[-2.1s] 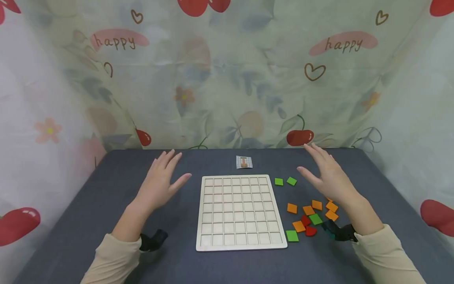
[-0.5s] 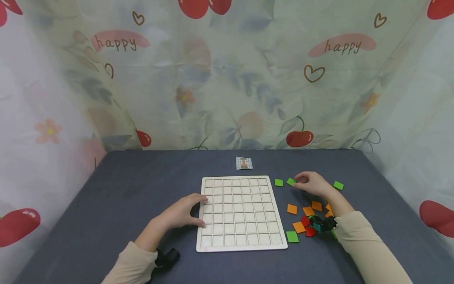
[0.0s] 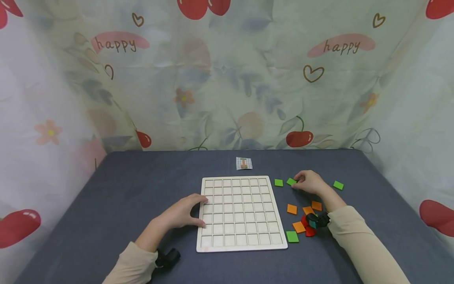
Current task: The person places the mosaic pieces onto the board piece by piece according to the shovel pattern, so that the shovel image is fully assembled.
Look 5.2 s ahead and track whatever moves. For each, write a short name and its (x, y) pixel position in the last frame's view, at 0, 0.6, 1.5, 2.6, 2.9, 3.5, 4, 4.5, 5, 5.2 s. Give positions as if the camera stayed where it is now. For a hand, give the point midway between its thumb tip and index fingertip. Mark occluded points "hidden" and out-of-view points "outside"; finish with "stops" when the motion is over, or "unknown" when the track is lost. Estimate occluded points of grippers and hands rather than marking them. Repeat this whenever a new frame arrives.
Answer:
green square mosaic tile: (291, 181) (291, 181) (275, 177) (250, 181) (248, 181) stops
right hand: (291, 183) (292, 183) (275, 178) (251, 180) (249, 180) (246, 179) (245, 179) (246, 179) (261, 176) (270, 177)

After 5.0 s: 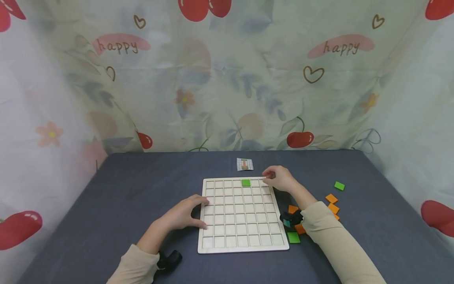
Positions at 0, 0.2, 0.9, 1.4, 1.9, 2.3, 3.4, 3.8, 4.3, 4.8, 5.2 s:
green square mosaic tile: (281, 183) (281, 183) (281, 183) (279, 183) (273, 179) (265, 179) (239, 181) stops
right hand: (262, 177) (271, 177) (281, 183) (280, 183) (274, 179) (266, 179) (240, 180) (238, 181) (238, 181) (240, 180) (251, 178)

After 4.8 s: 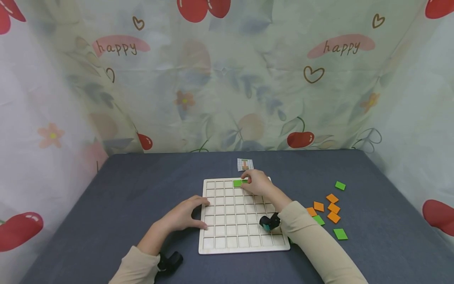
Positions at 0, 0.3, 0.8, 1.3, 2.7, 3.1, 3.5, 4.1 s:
green square mosaic tile: (340, 185) (340, 185) (340, 185) (340, 185) (326, 178) (303, 178) (278, 180) (249, 181)
right hand: (241, 181) (252, 178) (284, 173) (329, 176) (322, 178) (299, 178) (275, 179) (248, 180)

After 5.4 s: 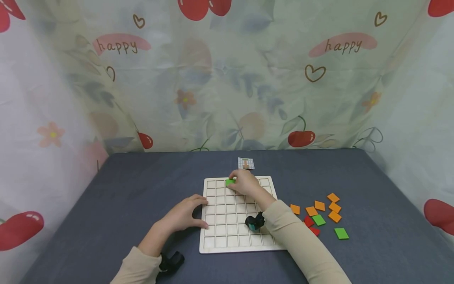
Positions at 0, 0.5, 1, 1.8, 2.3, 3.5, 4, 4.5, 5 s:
orange square mosaic tile: (295, 209) (295, 209) (295, 209) (295, 209) (295, 209) (292, 205) (273, 197) (254, 192) (242, 190)
right hand: (228, 181) (228, 180) (233, 179) (255, 178) (289, 199) (289, 204) (271, 197) (252, 193) (241, 189)

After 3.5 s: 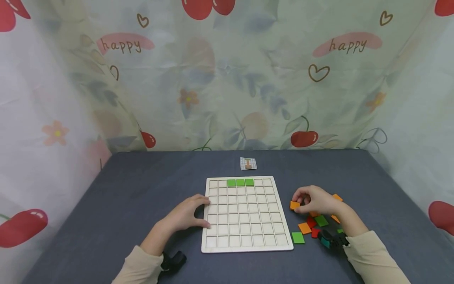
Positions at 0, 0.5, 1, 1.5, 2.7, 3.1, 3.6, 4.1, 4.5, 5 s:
orange square mosaic tile: (294, 205) (275, 197) (256, 192) (244, 190) (241, 191) stops
right hand: (292, 204) (274, 197) (254, 192) (243, 189) (239, 190) (246, 185) (276, 188) (304, 204) (307, 210) (308, 210)

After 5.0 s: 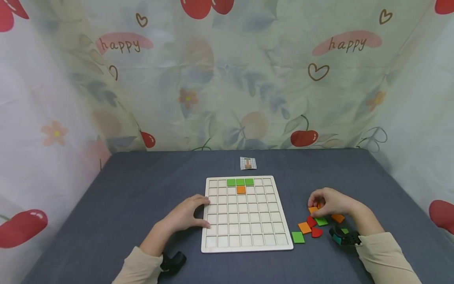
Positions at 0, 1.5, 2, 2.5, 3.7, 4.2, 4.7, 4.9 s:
orange square mosaic tile: (313, 210) (266, 197) (252, 193) (244, 194) (243, 196) stops
right hand: (307, 210) (262, 197) (249, 192) (240, 195) (237, 196) (244, 191) (282, 186) (296, 190)

